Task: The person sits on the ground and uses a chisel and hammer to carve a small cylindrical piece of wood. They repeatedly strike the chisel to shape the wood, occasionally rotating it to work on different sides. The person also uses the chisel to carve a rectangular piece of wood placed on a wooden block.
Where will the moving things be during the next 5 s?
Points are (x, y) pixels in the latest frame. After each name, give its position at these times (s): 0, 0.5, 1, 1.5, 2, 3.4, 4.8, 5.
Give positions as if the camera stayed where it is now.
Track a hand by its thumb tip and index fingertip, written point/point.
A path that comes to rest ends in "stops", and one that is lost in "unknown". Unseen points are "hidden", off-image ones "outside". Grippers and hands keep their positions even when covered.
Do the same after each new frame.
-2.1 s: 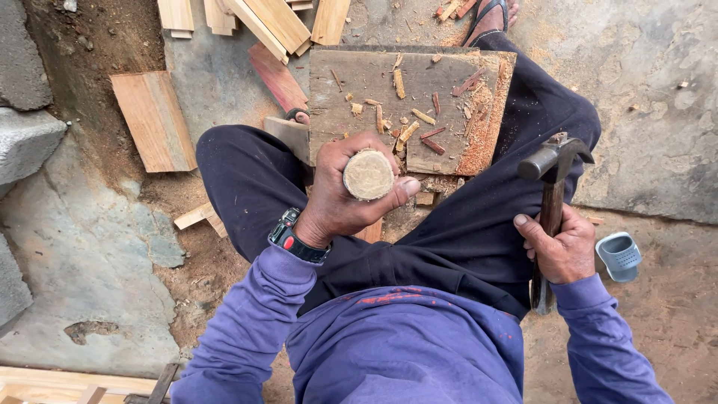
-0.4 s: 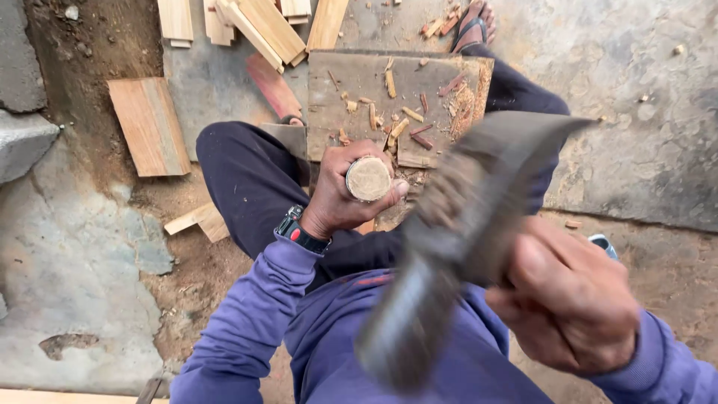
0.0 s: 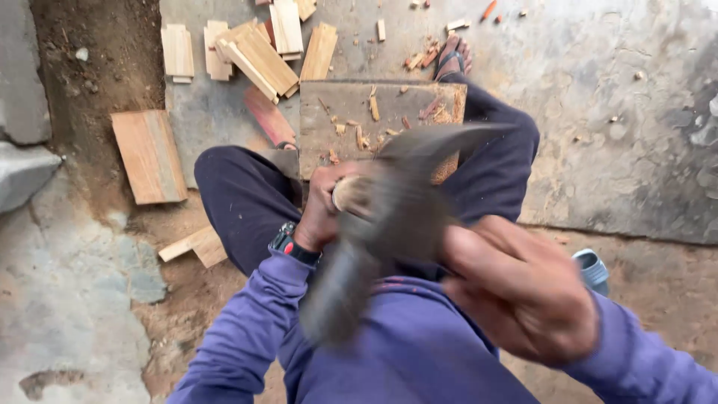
claw hammer: (404, 224) (385, 235) (379, 210) (544, 244) (533, 233) (537, 290) (528, 237) (492, 229)
wooden-handled chisel: (350, 194) (344, 199) (375, 212) (409, 226) (392, 216) (381, 220) (380, 217) (380, 212)
left hand: (375, 209)/(374, 180) (369, 201)/(372, 175) (378, 211)/(373, 187) (446, 227)/(430, 217) (432, 217)/(412, 204) (405, 219)/(389, 202) stops
right hand: (425, 257)/(411, 211) (408, 263)/(391, 226) (414, 254)/(397, 210) (494, 279)/(503, 268) (489, 268)/(495, 263) (573, 272)/(538, 267) (541, 265)/(532, 275) (514, 267)/(521, 260)

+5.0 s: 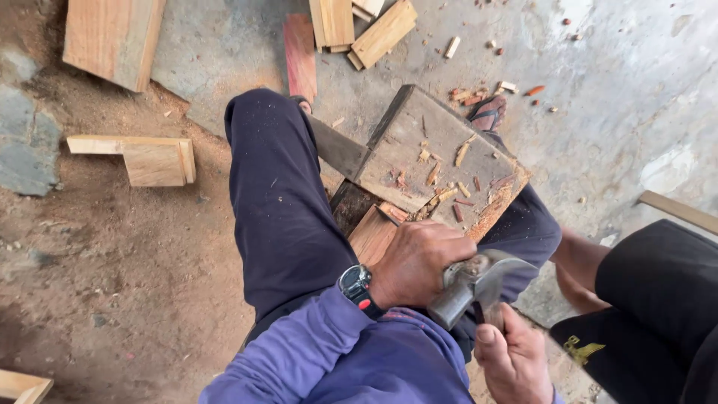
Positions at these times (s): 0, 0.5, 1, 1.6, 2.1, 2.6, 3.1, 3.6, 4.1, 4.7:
claw hammer: (485, 294) (560, 322) (667, 361) (497, 292) (512, 303) (473, 301) (476, 290) (478, 292) (492, 290) (469, 280)
wooden-handled chisel: (443, 260) (468, 278) (467, 265) (452, 264) (442, 245) (422, 218) (429, 222) (422, 221) (427, 236) (418, 237)
left hand: (471, 279)/(462, 263) (501, 292)/(486, 276) (493, 281)/(483, 261) (480, 278)/(469, 259) (464, 255)/(454, 239) (457, 233)/(443, 211) (456, 232)/(448, 215) (451, 232)/(443, 216) (461, 241)/(453, 233) (454, 244)/(454, 228)

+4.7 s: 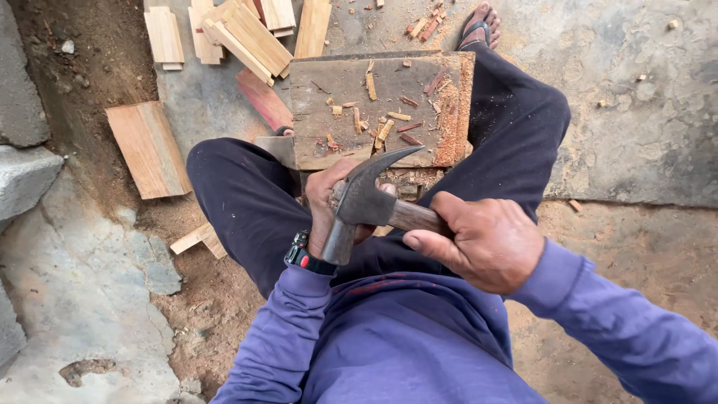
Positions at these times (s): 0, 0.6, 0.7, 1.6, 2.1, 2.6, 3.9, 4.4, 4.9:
claw hammer: (393, 211) (383, 248) (379, 236) (393, 190) (465, 199) (508, 233) (450, 229) (489, 222) (466, 216)
wooden-handled chisel: (339, 196) (327, 196) (329, 191) (311, 172) (300, 160) (411, 221) (357, 210) (319, 192) (352, 195)
left hand: (384, 185)/(372, 171) (370, 196)/(368, 185) (374, 188)/(365, 179) (367, 172)/(376, 174) (342, 128)/(319, 128) (455, 235)/(435, 216) (381, 221)/(363, 195) (363, 188)/(343, 179) (389, 188)/(370, 185)
right hand: (416, 242)/(447, 230) (413, 274)/(449, 250) (411, 269)/(444, 244) (414, 236)/(455, 219) (459, 238)/(478, 236) (517, 237)/(499, 254) (460, 263)/(481, 256) (492, 249)/(476, 252) (476, 255)/(470, 258)

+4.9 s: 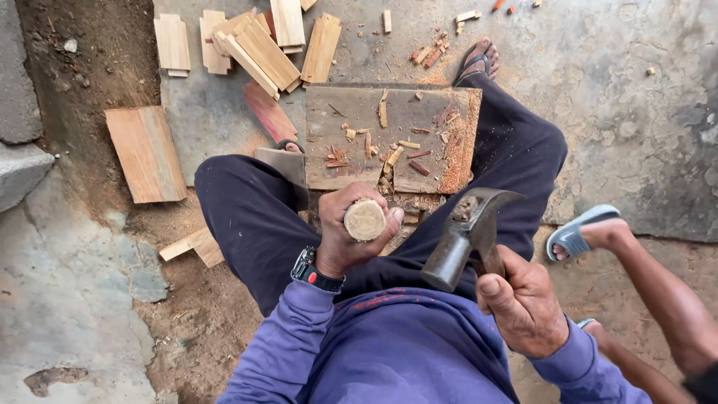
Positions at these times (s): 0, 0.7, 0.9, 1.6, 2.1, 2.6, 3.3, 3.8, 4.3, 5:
claw hammer: (477, 241) (471, 241) (472, 276) (525, 232) (522, 187) (527, 217) (529, 229) (550, 237) (530, 230) (529, 217)
wooden-handled chisel: (365, 220) (374, 230) (375, 231) (449, 246) (480, 257) (497, 262) (525, 263) (537, 276) (526, 265) (522, 255)
reddish rectangular wood workpiece: (338, 224) (338, 224) (338, 224) (338, 224) (338, 224) (338, 224) (423, 275) (482, 379) stops
left hand: (402, 214)/(383, 210) (408, 218)/(391, 215) (407, 220)/(391, 217) (510, 252)/(486, 251) unknown
right hand: (488, 281)/(479, 282) (483, 287)/(495, 285) (479, 311)/(492, 296) (537, 225)/(503, 234) (480, 217)/(487, 211) (502, 247)/(493, 238) (535, 237)/(513, 215) (547, 243)/(531, 219) (540, 228)/(528, 217) (529, 219)/(519, 210)

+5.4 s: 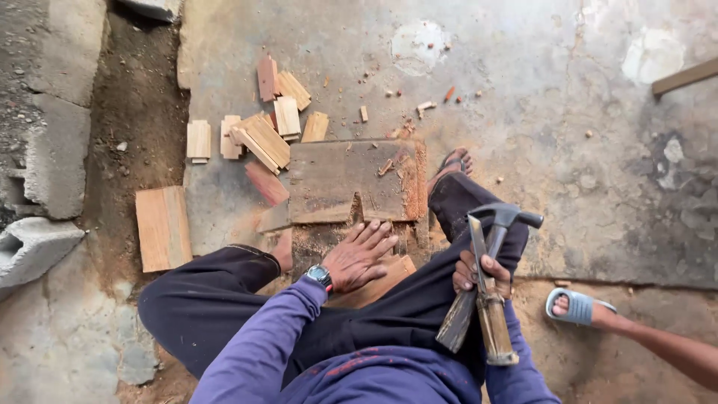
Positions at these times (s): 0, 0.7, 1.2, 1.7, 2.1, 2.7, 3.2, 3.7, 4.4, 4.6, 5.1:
claw hammer: (488, 258) (494, 259) (494, 269) (496, 273) (498, 271) (493, 263) (486, 256) (482, 243) (396, 187) (396, 192) (461, 245)
wooden-handled chisel: (489, 294) (496, 296) (496, 306) (499, 307) (501, 309) (493, 300) (488, 302) (479, 284) (393, 223) (383, 209) (324, 179)
reddish rectangular wood workpiece: (379, 282) (379, 282) (379, 282) (395, 304) (375, 282) (362, 241) (354, 235) (348, 208) stops
left hand: (382, 272)/(388, 236) (438, 263)/(402, 237) (391, 287)/(362, 234) (387, 310)/(384, 255) (380, 283)/(356, 232) (360, 238)/(348, 231) (358, 234)/(343, 221) (357, 232)/(338, 203) (402, 238)/(412, 187) (401, 225)/(404, 198) (360, 187)/(342, 174)
right hand: (489, 260)/(480, 255) (496, 263)/(482, 251) (496, 268)/(483, 255) (500, 271)/(488, 262) (503, 270)/(492, 263) (496, 264)/(486, 257) (486, 266)/(477, 261) (478, 258)/(464, 248) (393, 213)/(384, 215) (393, 198)/(388, 214) (437, 245)/(447, 252)

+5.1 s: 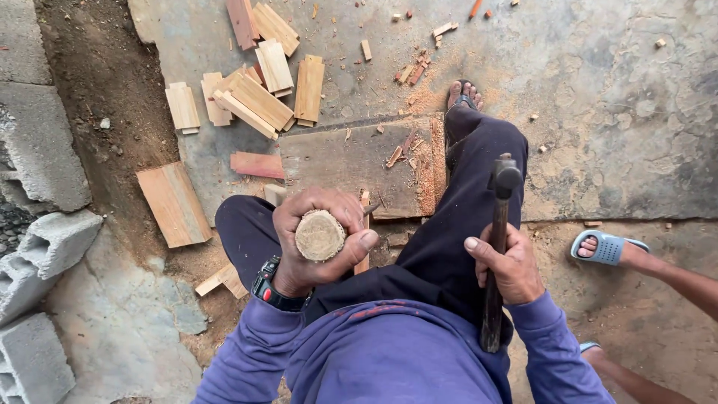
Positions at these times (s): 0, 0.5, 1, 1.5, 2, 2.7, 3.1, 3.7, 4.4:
claw hammer: (498, 241) (495, 238) (494, 237) (493, 235) (493, 234) (419, 236) (374, 270) (363, 272) (375, 251)
left hand: (374, 236)/(349, 223) (369, 229)/(346, 219) (360, 238)/(341, 228) (365, 239)/(347, 230) (367, 236)/(349, 226) (372, 239)/(357, 224) (357, 236)/(357, 234) (352, 239)/(351, 241) (365, 217)/(361, 218)
right hand: (468, 243)/(481, 247) (468, 241)/(477, 246) (467, 240)/(478, 246) (467, 241)/(477, 244) (468, 240)/(478, 243) (452, 292)/(458, 222) (418, 314)/(381, 274) (417, 313)/(371, 273) (433, 302)/(389, 264)

